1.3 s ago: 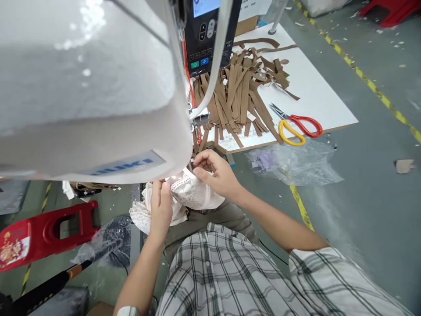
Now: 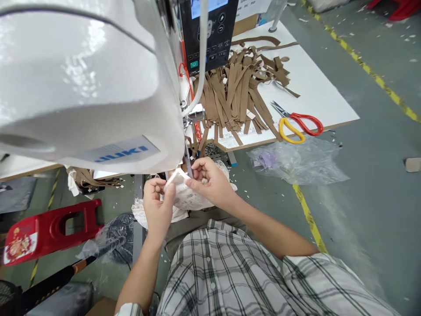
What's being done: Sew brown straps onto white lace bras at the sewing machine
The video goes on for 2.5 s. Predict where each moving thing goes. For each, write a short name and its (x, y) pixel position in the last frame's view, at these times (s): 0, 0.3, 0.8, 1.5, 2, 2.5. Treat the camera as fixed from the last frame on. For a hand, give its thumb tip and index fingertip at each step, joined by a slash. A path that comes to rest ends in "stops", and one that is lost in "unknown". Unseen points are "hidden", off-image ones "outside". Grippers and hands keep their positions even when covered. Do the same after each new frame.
white lace bra with brown strap: (184, 194) (204, 208) (207, 215) (202, 207) (200, 215) (198, 215)
left hand: (172, 185)/(167, 184) (195, 198)/(198, 196) (205, 203)/(208, 207) (210, 203)/(209, 214) (199, 198)/(197, 211) (205, 200)/(202, 218)
right hand: (186, 182)/(192, 172) (205, 196)/(205, 196) (211, 200)/(205, 200) (207, 198)/(212, 202) (216, 148)/(217, 154) (201, 196)/(199, 202)

